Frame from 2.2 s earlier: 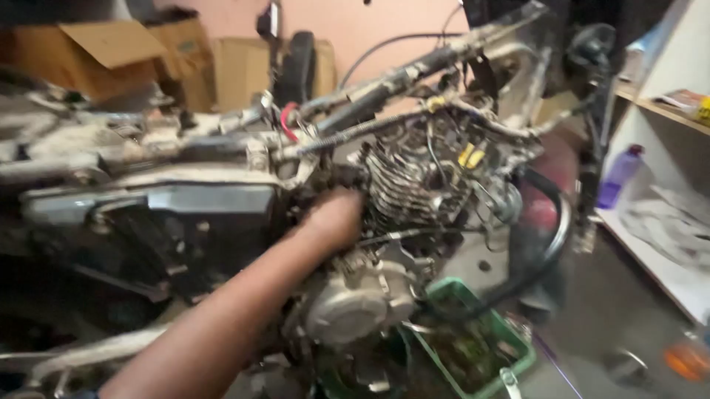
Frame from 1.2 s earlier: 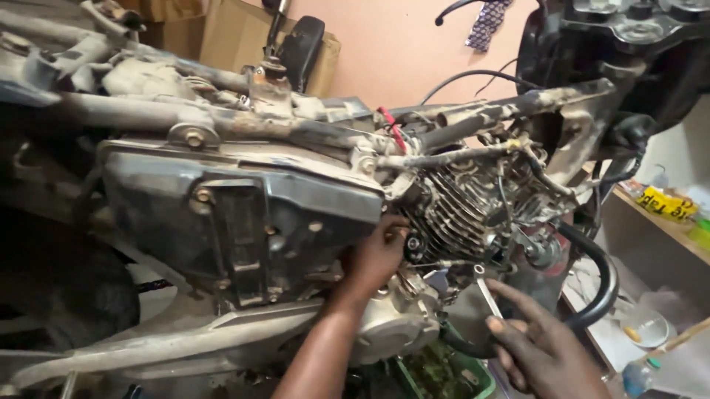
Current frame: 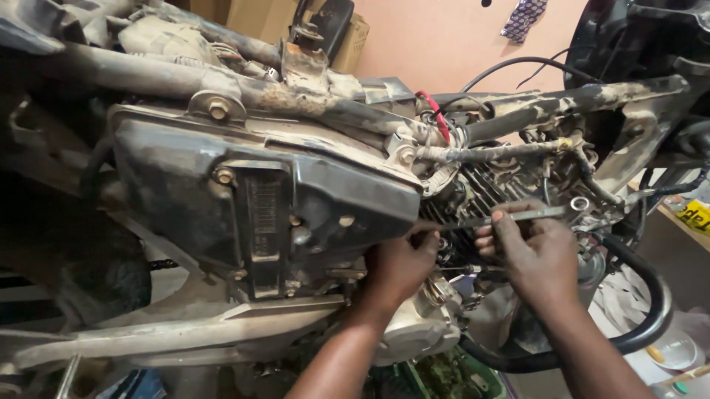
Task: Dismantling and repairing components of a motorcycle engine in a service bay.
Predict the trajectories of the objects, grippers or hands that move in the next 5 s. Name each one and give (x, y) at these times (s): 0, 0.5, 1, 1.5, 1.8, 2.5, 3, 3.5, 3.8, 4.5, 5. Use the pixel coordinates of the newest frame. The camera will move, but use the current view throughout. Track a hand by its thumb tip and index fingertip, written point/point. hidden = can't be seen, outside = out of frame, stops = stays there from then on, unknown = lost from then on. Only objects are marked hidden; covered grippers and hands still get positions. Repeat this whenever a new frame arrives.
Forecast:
silver ring spanner: (501, 218) (499, 202) (481, 195) (470, 285) (461, 287) (494, 202) (476, 196) (465, 290) (497, 224) (482, 270) (471, 283)
left hand: (437, 236)/(435, 228) (425, 238)/(433, 228) (430, 239)/(432, 226) (427, 241)/(432, 230) (425, 241)/(432, 234) (426, 242)/(433, 232) (421, 243)/(432, 234) stops
right hand: (499, 214)/(494, 213) (505, 194)/(502, 195) (494, 176)/(488, 182) (480, 304)/(481, 321) (463, 311)/(468, 323) (518, 177)/(512, 192) (504, 168)/(496, 173) (472, 315)/(471, 333) (521, 201)/(518, 231) (502, 273)/(492, 291) (494, 294)/(489, 306)

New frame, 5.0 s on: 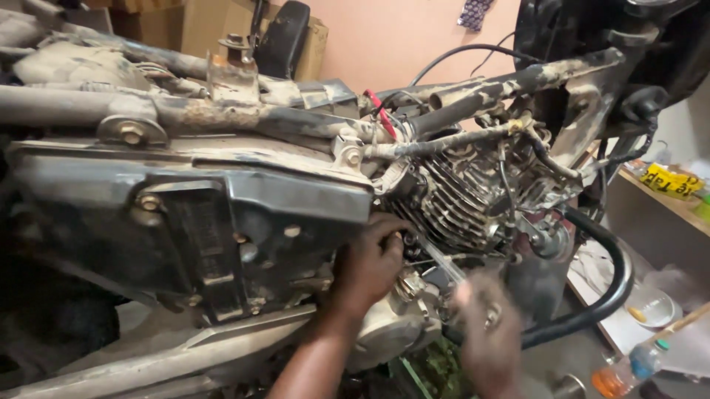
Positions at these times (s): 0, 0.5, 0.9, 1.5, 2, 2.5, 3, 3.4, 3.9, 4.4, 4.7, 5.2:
silver ring spanner: (449, 268) (464, 189) (464, 198) (461, 241) (462, 253) (455, 273) (458, 253) (440, 213) (462, 267) (439, 218) (434, 218) (462, 238)
left hand: (395, 236)/(407, 223) (396, 237)/(406, 224) (397, 242)/(406, 228) (395, 241)/(406, 225) (396, 247)/(408, 226) (396, 253)/(405, 234) (391, 258)/(392, 254) (398, 256)/(395, 258) (397, 261)/(396, 255) (400, 261)/(398, 259) stops
right hand: (472, 277)/(469, 289) (493, 153)/(490, 177) (510, 168)/(484, 174) (547, 255)/(497, 262) (548, 280)/(494, 273) (518, 259)/(487, 286) (516, 200)/(502, 235) (462, 148)/(459, 171) (522, 249)/(478, 262) (451, 169)/(434, 187) (445, 164)/(435, 183) (530, 231)/(487, 251)

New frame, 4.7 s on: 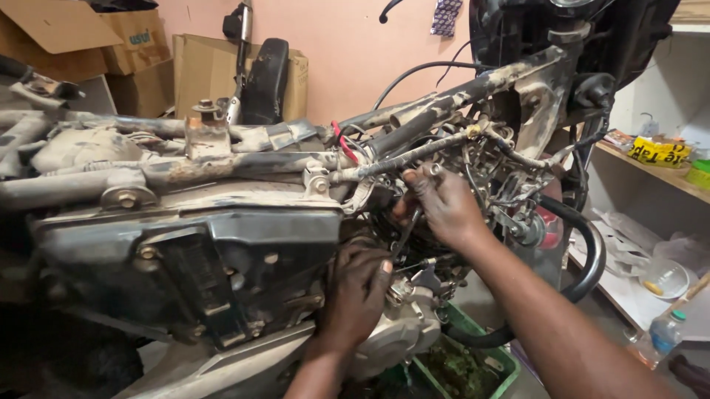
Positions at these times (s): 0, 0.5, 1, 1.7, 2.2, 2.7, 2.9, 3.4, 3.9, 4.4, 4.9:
silver ring spanner: (413, 221) (438, 236) (437, 276) (420, 210) (436, 253) (435, 254) (434, 267) (436, 274) (429, 270) (435, 260) (415, 224)
left hand: (389, 265)/(390, 259) (391, 261)/(391, 262) (392, 261)/(391, 260) (389, 261)/(389, 261) (389, 262)/(387, 262) (390, 258)/(390, 256) (389, 261)/(392, 259) (389, 260)/(391, 260) (377, 269)/(379, 266) (374, 268)/(380, 268) (379, 269)/(381, 273)
right hand: (413, 171)/(410, 188) (496, 221)/(464, 244) (466, 278)/(448, 288) (438, 181)/(423, 186) (470, 231)/(459, 258) (508, 265)/(468, 267) (506, 287)/(464, 285) (508, 299)/(468, 294) (469, 257)/(449, 271) (474, 239)/(445, 253) (431, 181)/(423, 205)

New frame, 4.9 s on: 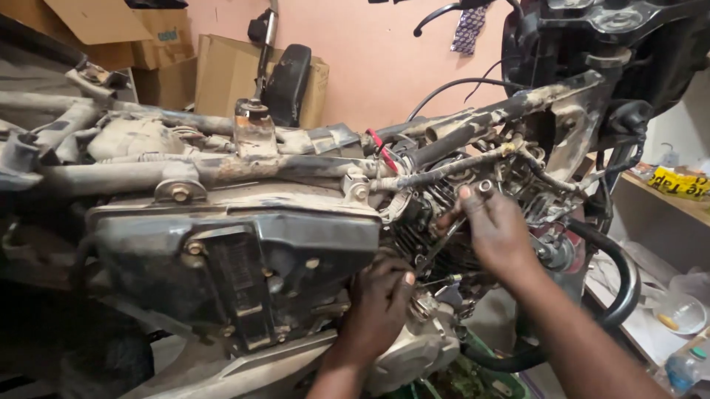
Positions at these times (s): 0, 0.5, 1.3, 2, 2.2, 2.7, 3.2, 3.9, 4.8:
silver ring spanner: (449, 233) (468, 244) (482, 231) (473, 246) (471, 247) (481, 252) (482, 255) (483, 265) (497, 279)
left hand: (410, 276)/(411, 281) (437, 293)/(426, 265) (440, 305)/(431, 248) (440, 306)/(419, 259) (440, 303)/(417, 262) (444, 299)/(419, 257) (444, 305)/(421, 261) (448, 313)/(422, 269) (443, 325)/(424, 270)
right hand: (469, 190)/(458, 214) (548, 213)/(499, 236) (550, 217)/(507, 242) (554, 237)/(496, 256) (557, 239)/(498, 257) (572, 249)/(511, 260) (567, 255)/(507, 267) (569, 273)/(510, 279) (538, 275)/(527, 283)

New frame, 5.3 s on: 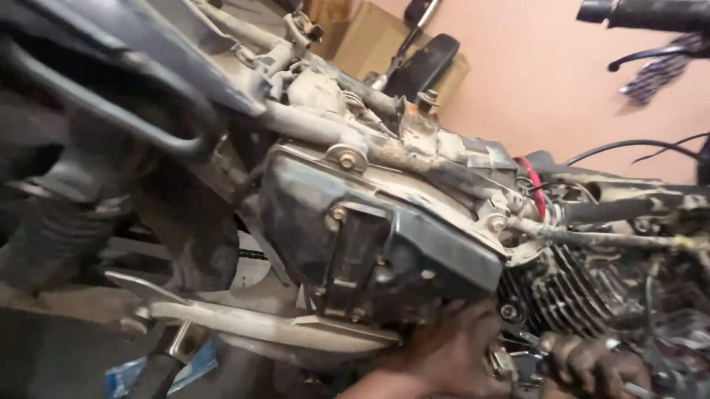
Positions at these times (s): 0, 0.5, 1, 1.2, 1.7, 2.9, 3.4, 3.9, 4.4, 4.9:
silver ring spanner: (566, 355) (582, 311) (589, 303) (584, 305) (598, 307) (582, 329) (573, 326) (591, 320) (575, 313) (561, 307)
left hand: (511, 385)/(497, 332) (506, 390)/(499, 296) (511, 384)/(497, 292) (523, 397)/(496, 291) (516, 378)/(504, 290) (518, 375)/(505, 289) (519, 367)/(509, 277) (531, 363)/(519, 276) (515, 358)/(504, 278) (520, 386)/(504, 283)
right hand: (636, 389)/(610, 397) outside/(621, 340) (709, 316)/(649, 331) (709, 328)/(640, 346) outside/(632, 335) outside/(609, 368) (632, 370)/(609, 370) (705, 390)/(622, 359) (570, 330)/(572, 338) (604, 340)/(585, 344)

